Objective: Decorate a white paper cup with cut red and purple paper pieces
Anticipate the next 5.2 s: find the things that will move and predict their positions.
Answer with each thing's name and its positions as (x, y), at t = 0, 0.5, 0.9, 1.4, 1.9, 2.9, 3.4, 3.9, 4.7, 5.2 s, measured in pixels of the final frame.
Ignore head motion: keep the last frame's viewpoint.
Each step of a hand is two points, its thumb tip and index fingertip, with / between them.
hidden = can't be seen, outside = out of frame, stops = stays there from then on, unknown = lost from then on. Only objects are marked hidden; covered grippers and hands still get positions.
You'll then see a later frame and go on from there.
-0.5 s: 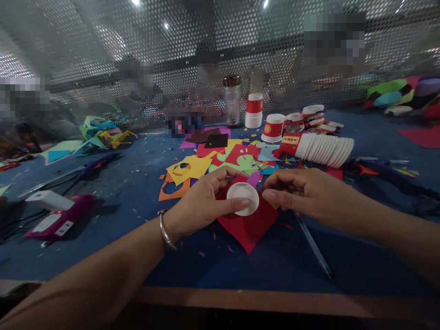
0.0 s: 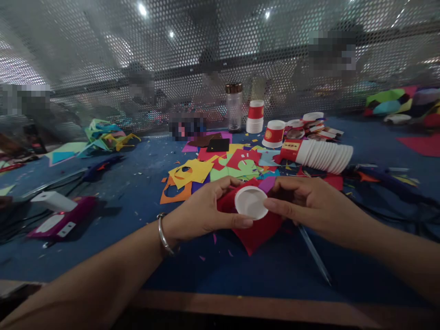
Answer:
white paper cup bottom: (251, 203) (256, 196) (236, 173) (239, 176) (245, 182) (244, 178) (244, 181) (247, 181) (257, 191) (255, 200)
red paper sheet with purple patch: (250, 222) (253, 210) (230, 186) (231, 187) (239, 195) (244, 192) (245, 193) (246, 191) (252, 206) (251, 210)
small dark scissors: (308, 196) (308, 196) (308, 196) (296, 191) (303, 172) (297, 175) hidden hidden (307, 177) (302, 185)
left hand: (259, 223)/(251, 193) (258, 218)/(245, 198) (232, 176)/(232, 169) (237, 180)/(235, 176) (242, 191)/(239, 181) (241, 188)/(237, 177) (243, 189)/(239, 179) (250, 189)/(242, 178) (258, 198)/(250, 185) (264, 203)/(249, 182)
right hand: (258, 204)/(268, 212) (264, 204)/(268, 207) (293, 173)/(302, 180) (296, 198)/(308, 200) (294, 173)/(304, 185) (287, 179)/(294, 201) unknown

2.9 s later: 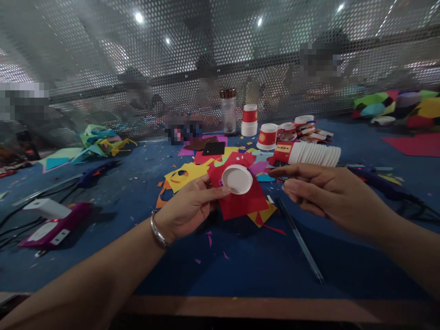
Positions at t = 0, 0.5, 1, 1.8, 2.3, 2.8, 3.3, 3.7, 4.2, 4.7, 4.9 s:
white paper cup bottom: (237, 180) (238, 183) (241, 183) (250, 192) (248, 201) (245, 204) (244, 202) stops
red paper sheet with purple patch: (238, 193) (239, 194) (240, 193) (245, 207) (244, 211) (241, 214) (240, 213) (241, 214) (241, 215) (238, 211) (238, 212)
small dark scissors: (283, 176) hidden hidden (291, 178) (288, 185) (282, 189) (279, 189) (277, 189) stops
left hand: (234, 190)/(231, 179) (237, 191)/(233, 182) (243, 191)/(235, 180) (251, 199)/(243, 187) (256, 204)/(243, 184) (255, 197)/(253, 196) (254, 195)/(252, 192) (255, 192)/(253, 193) stops

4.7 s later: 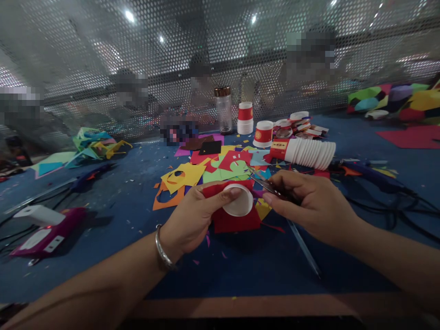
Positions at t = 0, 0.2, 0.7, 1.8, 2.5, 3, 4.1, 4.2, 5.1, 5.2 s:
white paper cup bottom: (238, 200) (237, 200) (237, 200) (236, 198) (232, 190) (232, 190) (236, 193) stops
left hand: (250, 193)/(245, 191) (250, 190)/(247, 191) (249, 189)/(248, 190) (248, 186)/(247, 188) (247, 199)/(239, 180) (246, 208)/(229, 179) (252, 205)/(248, 189) (253, 206)/(248, 192) (252, 203)/(246, 188) (252, 202)/(246, 188)
right hand: (264, 195)/(284, 205) (265, 196)/(283, 206) (260, 194)/(272, 206) (260, 194)/(278, 207) (257, 188)/(271, 202) (262, 181)/(279, 200) (266, 183)/(279, 204) (269, 180)/(283, 203) (266, 189)/(270, 210) (266, 189)/(274, 211)

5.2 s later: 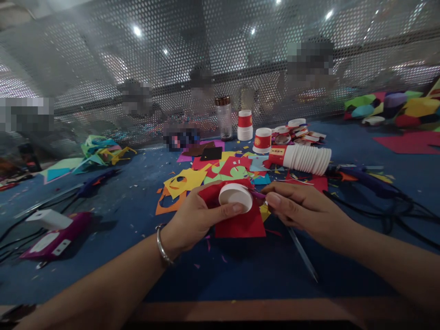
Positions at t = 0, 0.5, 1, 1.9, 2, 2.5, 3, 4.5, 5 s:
white paper cup bottom: (235, 198) (234, 201) (238, 203) (239, 204) (241, 205) (243, 208) (244, 210) (237, 210) (243, 217)
red paper sheet with purple patch: (236, 214) (235, 216) (236, 220) (242, 224) (243, 224) (243, 226) (244, 229) (230, 229) (230, 231)
small dark scissors: (263, 194) (263, 199) (263, 197) (265, 195) (265, 195) (263, 198) (262, 198) (260, 203) (257, 203)
left hand: (250, 206)/(245, 193) (248, 210)/(244, 196) (253, 212)/(249, 198) (254, 216)/(254, 197) (255, 216)/(254, 195) (259, 221)/(254, 206) (265, 223)/(256, 209) (248, 224)/(242, 215) (259, 232)/(249, 223)
right hand: (263, 193)/(271, 215) (264, 193)/(281, 215) (262, 192)/(279, 213) (266, 190)/(280, 213) (265, 192)/(280, 214) (268, 196)/(273, 216) (266, 197)/(278, 219) (260, 196)/(279, 216) (256, 202)/(273, 222)

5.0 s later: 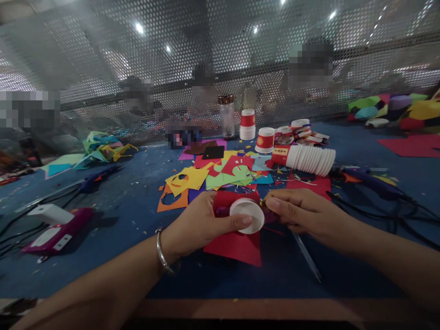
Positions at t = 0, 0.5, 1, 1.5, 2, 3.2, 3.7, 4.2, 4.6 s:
white paper cup bottom: (247, 216) (248, 217) (246, 212) (245, 212) (244, 209) (241, 205) (238, 202) (243, 209) (244, 213)
red paper sheet with purple patch: (234, 230) (236, 232) (230, 224) (229, 220) (226, 212) (223, 199) (221, 197) (224, 202) (225, 203)
left hand: (263, 231)/(252, 222) (260, 229)/(250, 221) (248, 220)/(241, 209) (245, 220)/(242, 209) (244, 211)/(235, 200) (243, 207)/(229, 199) (238, 208)/(229, 192) (242, 208)/(228, 202) (244, 210)/(226, 207)
right hand: (261, 201)/(277, 222) (262, 201)/(284, 221) (266, 196)/(280, 218) (266, 198)/(281, 218) (267, 197)/(286, 216) (266, 197)/(284, 220) (266, 195)/(286, 216) (264, 197)/(283, 218) (265, 202)/(287, 221)

